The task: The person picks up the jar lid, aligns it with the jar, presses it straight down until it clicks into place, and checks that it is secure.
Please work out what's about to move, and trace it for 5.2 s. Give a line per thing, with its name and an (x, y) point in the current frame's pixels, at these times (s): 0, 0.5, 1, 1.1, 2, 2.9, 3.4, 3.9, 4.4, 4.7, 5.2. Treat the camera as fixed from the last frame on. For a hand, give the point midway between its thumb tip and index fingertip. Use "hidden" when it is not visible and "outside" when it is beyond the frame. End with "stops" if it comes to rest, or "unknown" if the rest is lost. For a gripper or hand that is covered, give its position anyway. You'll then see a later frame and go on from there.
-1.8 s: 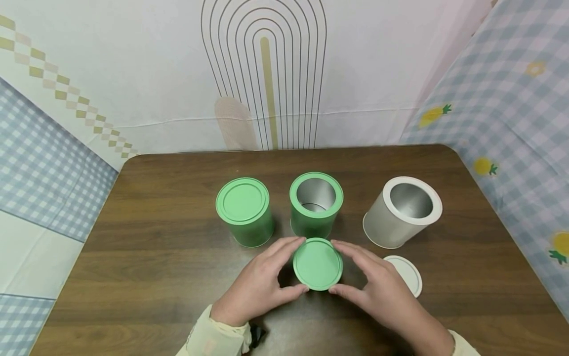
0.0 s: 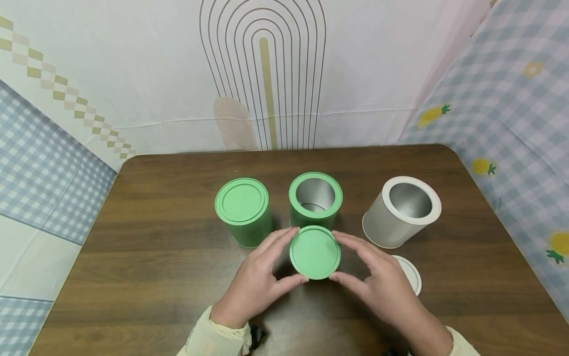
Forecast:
round green jar lid: (315, 252) (314, 251) (315, 250) (315, 249) (315, 247) (318, 233) (318, 224) (320, 218) (320, 210) (319, 206) (317, 204)
left hand: (305, 254) (305, 253) (305, 253) (305, 252) (307, 251) (308, 236) (307, 227) (310, 222) (310, 212) (310, 209) (308, 206)
right hand: (334, 257) (336, 255) (333, 255) (333, 254) (334, 253) (336, 242) (335, 230) (337, 224) (337, 216) (336, 213) (334, 210)

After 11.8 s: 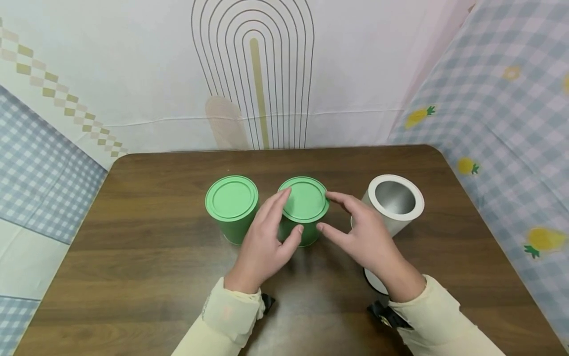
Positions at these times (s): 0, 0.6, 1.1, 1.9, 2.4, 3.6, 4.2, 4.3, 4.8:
left hand: (297, 207) (299, 217) (307, 222) (328, 238) (338, 245) (352, 251) (360, 256) (361, 258) (367, 264)
right hand: (325, 210) (329, 221) (333, 229) (350, 246) (355, 251) (368, 257) (377, 264) (378, 265) (382, 271)

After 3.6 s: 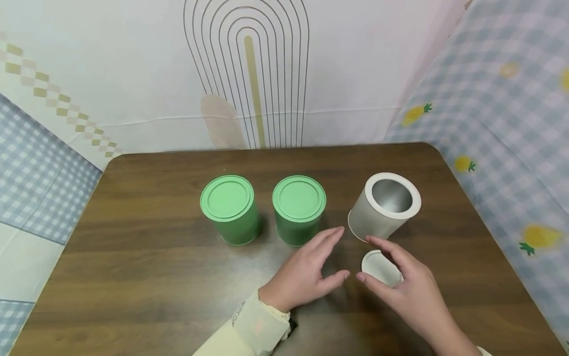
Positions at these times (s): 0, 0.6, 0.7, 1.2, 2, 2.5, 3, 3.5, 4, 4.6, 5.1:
left hand: (349, 250) (357, 255) (358, 256) (364, 263) (367, 267) (366, 269) (369, 271) (371, 270) (370, 268) (369, 265) (371, 263)
right hand: (365, 256) (374, 263) (375, 264) (379, 270) (388, 275) stops

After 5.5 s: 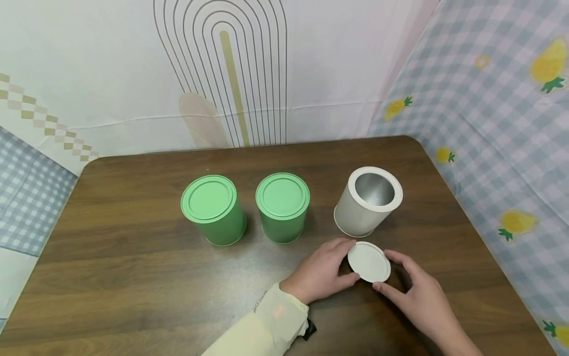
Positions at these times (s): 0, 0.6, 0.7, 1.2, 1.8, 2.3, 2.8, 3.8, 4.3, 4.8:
round white jar lid: (369, 262) (371, 261) (373, 260) (374, 258) (377, 253) (378, 250) (380, 244) (381, 232) (378, 224) (377, 219)
left hand: (359, 257) (361, 257) (361, 257) (363, 254) (365, 249) (365, 246) (367, 241) (368, 230) (365, 222) (364, 217)
right hand: (381, 267) (384, 266) (384, 266) (386, 264) (389, 260) (390, 257) (393, 253) (396, 244) (392, 234) (392, 228)

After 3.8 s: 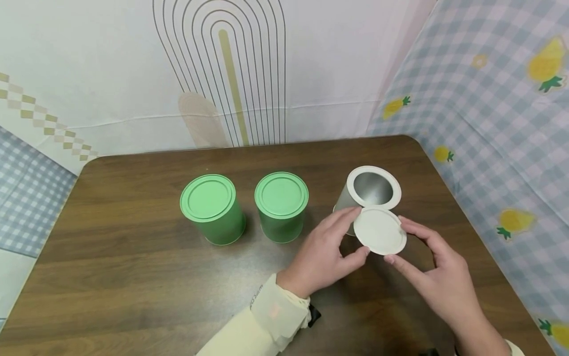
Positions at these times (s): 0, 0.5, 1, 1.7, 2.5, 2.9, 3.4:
round white jar lid: (380, 230) (376, 223) (376, 218) (376, 212) (374, 202) stops
left hand: (366, 229) (364, 220) (363, 216) (363, 210) (362, 201) stops
right hand: (394, 243) (391, 233) (390, 227) (390, 220) (389, 208) stops

